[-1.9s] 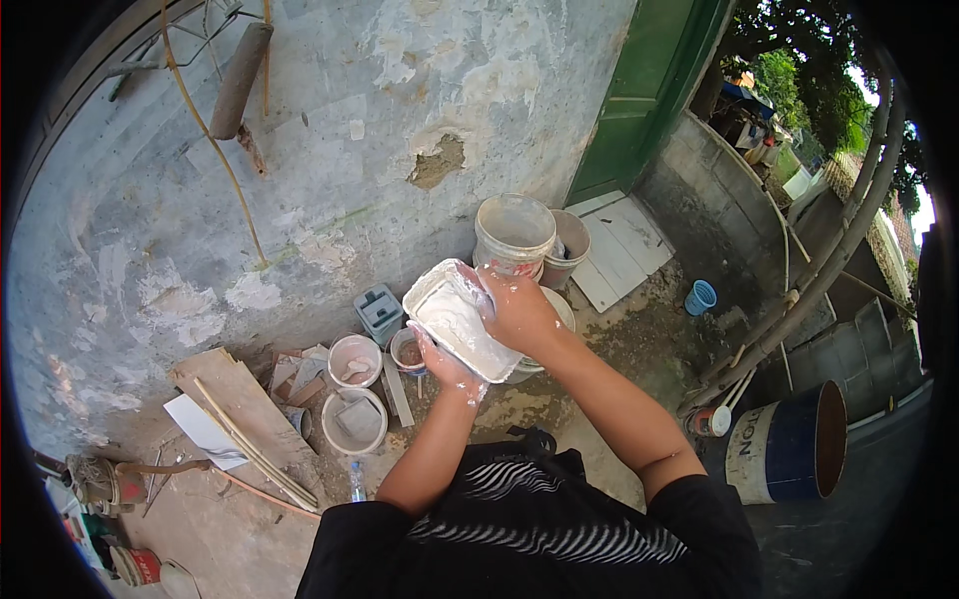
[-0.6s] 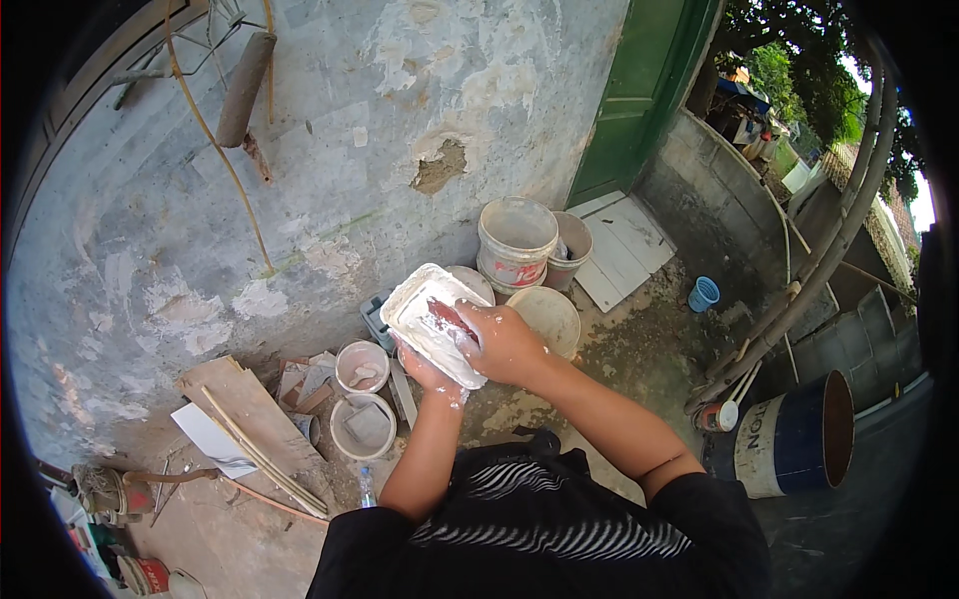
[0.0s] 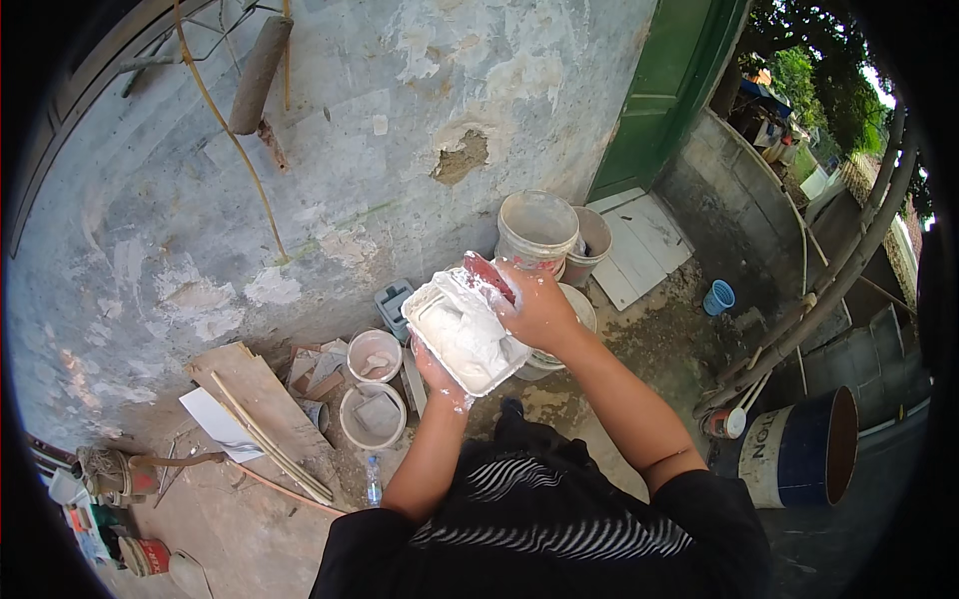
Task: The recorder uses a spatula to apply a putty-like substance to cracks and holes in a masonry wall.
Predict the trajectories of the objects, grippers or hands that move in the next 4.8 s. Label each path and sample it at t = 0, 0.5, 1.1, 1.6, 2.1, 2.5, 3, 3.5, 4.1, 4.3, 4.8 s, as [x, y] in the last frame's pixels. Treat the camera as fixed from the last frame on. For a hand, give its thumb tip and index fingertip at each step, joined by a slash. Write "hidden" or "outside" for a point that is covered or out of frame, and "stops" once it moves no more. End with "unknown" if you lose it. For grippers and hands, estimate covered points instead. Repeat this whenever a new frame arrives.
white rectangular putty tray: [465, 331] [457, 300] [441, 230] [451, 208] [430, 193] [422, 201] [423, 201] [407, 199] [418, 205] [437, 216] [466, 215]
red putty spatula: [481, 286] [463, 249] [447, 188] [461, 161] [440, 153] [428, 164] [431, 168] [417, 168] [420, 167] [433, 186] [476, 187]
left hand: [415, 325]/[445, 296] [408, 285]/[441, 264] [403, 231]/[420, 208] [411, 208]/[428, 190] [393, 189]/[412, 174] [384, 196]/[405, 181] [385, 195]/[406, 179] [372, 194]/[392, 176] [381, 205]/[396, 184] [402, 215]/[417, 194] [431, 213]/[447, 193]
right hand: [494, 303]/[491, 272] [475, 266]/[466, 238] [459, 198]/[453, 180] [472, 168]/[466, 155] [451, 162]/[446, 149] [438, 171]/[434, 159] [442, 174]/[438, 161] [426, 175]/[422, 162] [431, 174]/[424, 155] [449, 194]/[437, 175] [492, 195]/[480, 178]

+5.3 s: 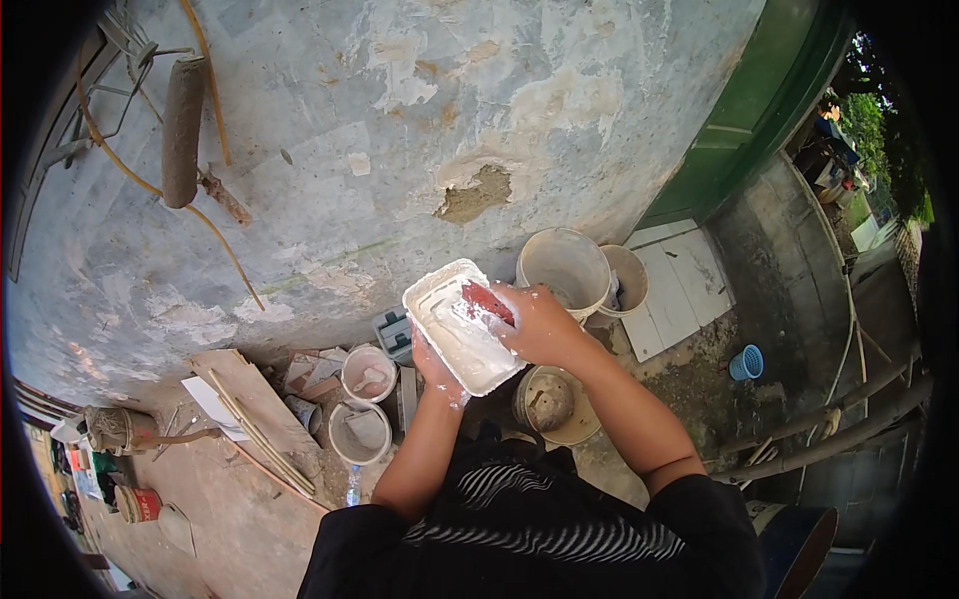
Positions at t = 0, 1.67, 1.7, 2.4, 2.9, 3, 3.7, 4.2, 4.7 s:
white rectangular putty tray: [463, 326] [481, 322] [480, 322] [433, 287] [414, 270] [416, 272] [385, 267] [390, 258] [377, 277]
red putty spatula: [478, 307] [515, 288] [506, 296] [453, 249] [447, 230] [450, 230] [391, 234] [384, 229] [398, 245]
left hand: [412, 319]/[446, 291] [431, 307]/[468, 278] [433, 307]/[469, 278] [383, 273]/[418, 249] [369, 250]/[408, 230] [371, 250]/[411, 231] [342, 253]/[372, 229] [345, 246]/[377, 221] [333, 263]/[370, 236]
right hand: [494, 328]/[490, 292] [524, 308]/[532, 272] [519, 314]/[527, 277] [464, 271]/[469, 232] [448, 251]/[465, 222] [451, 248]/[470, 221] [398, 250]/[407, 220] [396, 240]/[400, 215] [408, 255]/[420, 231]

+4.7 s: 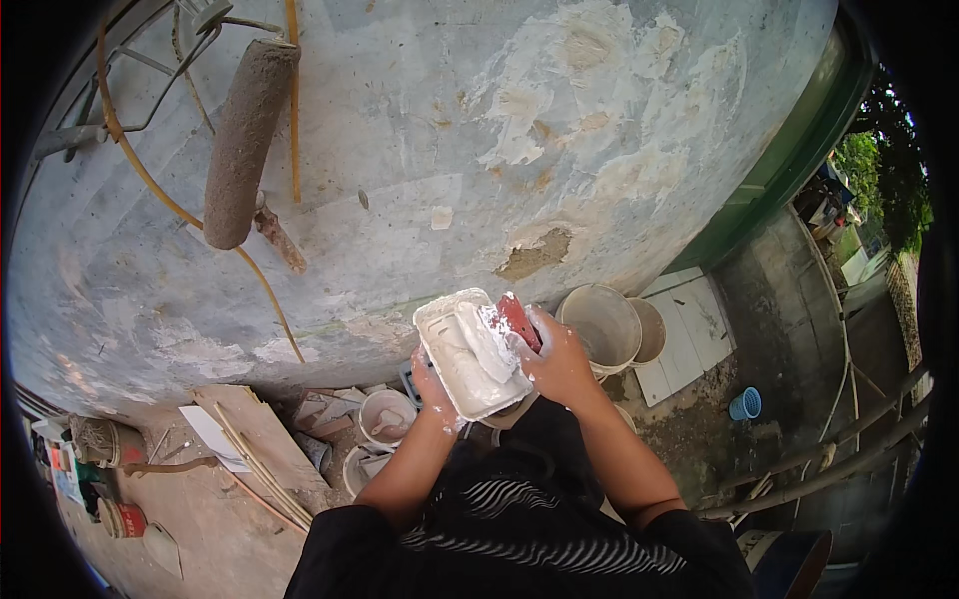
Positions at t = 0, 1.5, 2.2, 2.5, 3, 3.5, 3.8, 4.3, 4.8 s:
white rectangular putty tray: [472, 355] [438, 347] [459, 339] [447, 353] [422, 361] [407, 366] [400, 371] [406, 365] [393, 369]
red putty spatula: [505, 326] [513, 307] [566, 297] [546, 293] [530, 273] [520, 270] [509, 266] [501, 268] [482, 306]
left hand: [421, 337]/[463, 308] [394, 347]/[426, 315] [426, 336]/[450, 313] [412, 353]/[433, 332] [389, 363]/[410, 341] [380, 363]/[406, 341] [371, 372]/[395, 348] [384, 367]/[400, 347] [364, 372]/[383, 348]
right hand: [520, 339]/[528, 313] [529, 327]/[528, 306] [572, 306]/[568, 299] [549, 289]/[543, 284] [520, 288]/[529, 283] [504, 283]/[518, 279] [489, 276]/[496, 277] [476, 280]/[483, 280] [475, 319]/[478, 312]

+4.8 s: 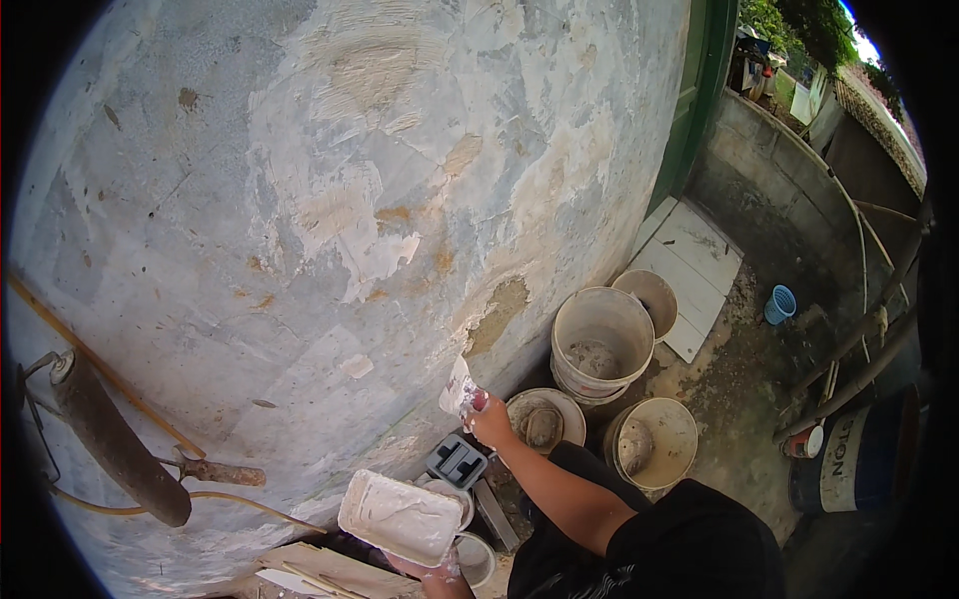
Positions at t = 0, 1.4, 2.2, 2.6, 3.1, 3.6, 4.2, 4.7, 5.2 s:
white rectangular putty tray: [400, 518] [400, 508] [429, 491] [443, 491] [417, 508] [397, 508] [370, 514] [368, 503] [364, 518]
red putty spatula: [463, 394] [524, 285] [535, 406] [518, 452] [539, 397] [550, 218] [318, 93] [144, 184] [247, 338]
left hand: [374, 535]/[381, 502] [370, 524]/[378, 492] [389, 511]/[398, 472] [401, 517]/[416, 472] [383, 531]/[390, 489] [365, 530]/[367, 495] [346, 536]/[344, 501] [341, 525]/[345, 486] [337, 538]/[337, 499]
right hand: [463, 412]/[462, 401] [510, 297]/[517, 297] [558, 420]/[549, 396] [547, 469]/[533, 456] [565, 408]/[553, 393] [559, 247]/[544, 222] [352, 199]/[310, 112] [176, 248]/[133, 205] [293, 396]/[261, 364]

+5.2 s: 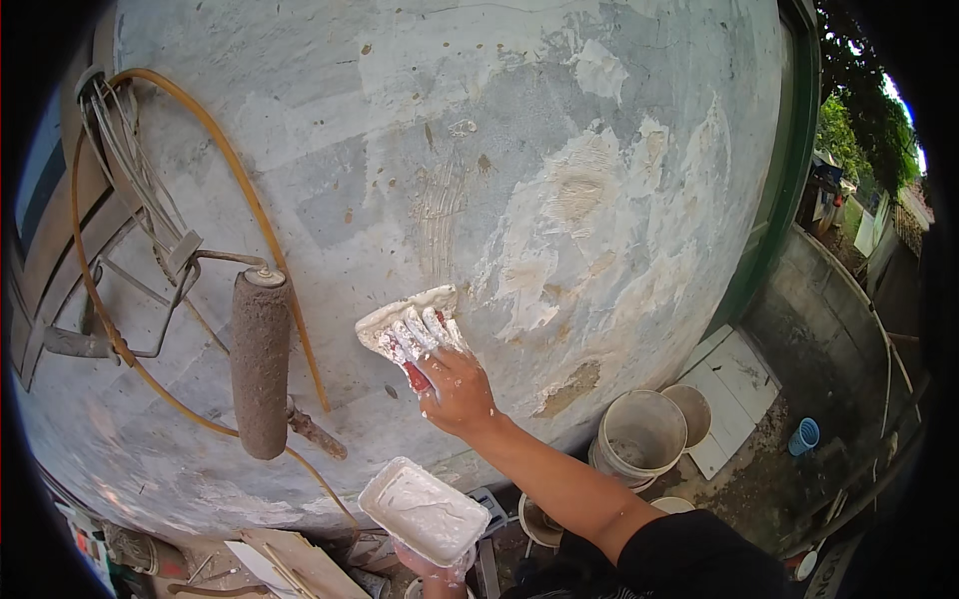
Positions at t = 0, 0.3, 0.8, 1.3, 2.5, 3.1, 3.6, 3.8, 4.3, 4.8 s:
white rectangular putty tray: [424, 512] [417, 532] [449, 521] [481, 521] [490, 511] [490, 507] [478, 503] [478, 500] [469, 501] [465, 506]
red putty spatula: [414, 334] [469, 405] [540, 430] [549, 487] [553, 522] [536, 524] [541, 516] [534, 517] [528, 514] [522, 531]
left hand: [390, 523]/[407, 490] [383, 546]/[396, 513] [409, 535]/[429, 500] [435, 537]/[463, 499] [451, 528]/[474, 495] [452, 524]/[476, 492] [440, 521]/[465, 485] [439, 519]/[461, 484] [436, 529]/[452, 491] [440, 549]/[441, 504]
right hand: [433, 390]/[419, 357] [482, 417]/[473, 402] [574, 427]/[559, 408] [562, 486]/[561, 473] [573, 536]/[584, 500] [561, 541]/[567, 509] [555, 533]/[555, 518] [548, 532]/[545, 515] [541, 528]/[541, 514] [536, 547]/[536, 536]

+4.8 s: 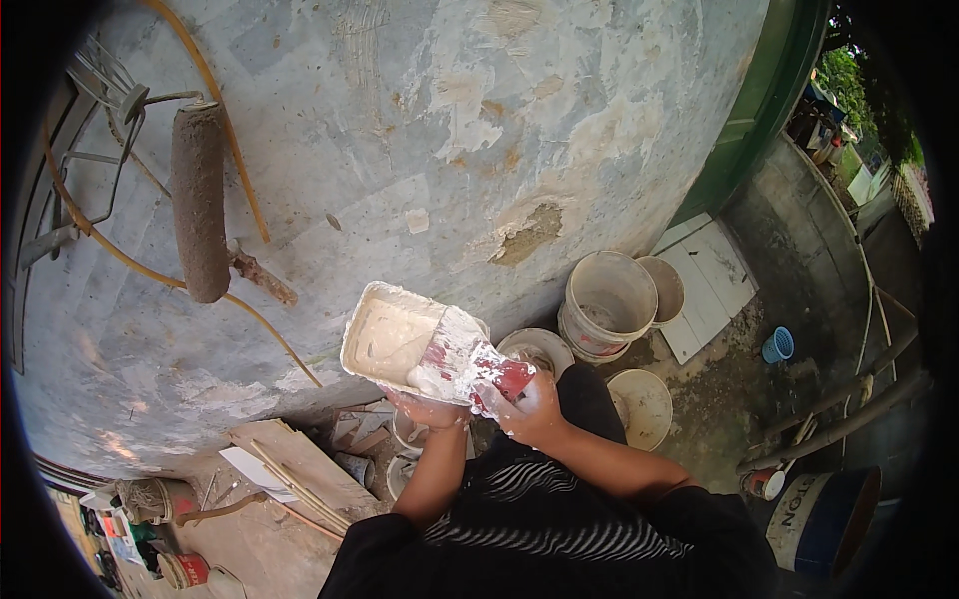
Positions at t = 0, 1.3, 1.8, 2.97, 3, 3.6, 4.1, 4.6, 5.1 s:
white rectangular putty tray: [412, 343] [415, 351] [398, 372] [404, 367] [405, 367] [404, 374] [403, 372] [403, 375] [400, 380]
red putty spatula: [469, 367] [512, 294] [563, 252] [552, 243] [553, 241] [562, 233] [547, 218] [540, 217] [541, 224]
left hand: [386, 392]/[389, 342] [381, 374]/[395, 336] [366, 389]/[380, 353] [372, 387]/[386, 351] [372, 386]/[385, 352] [374, 395]/[386, 360] stops
right hand: [484, 387]/[484, 374] [527, 308]/[517, 299] [564, 255]/[562, 248] [563, 233]/[561, 233] [562, 232]/[560, 231] [570, 223]/[567, 222] [559, 207]/[552, 206] [550, 206]/[542, 205] [549, 215]/[546, 213]

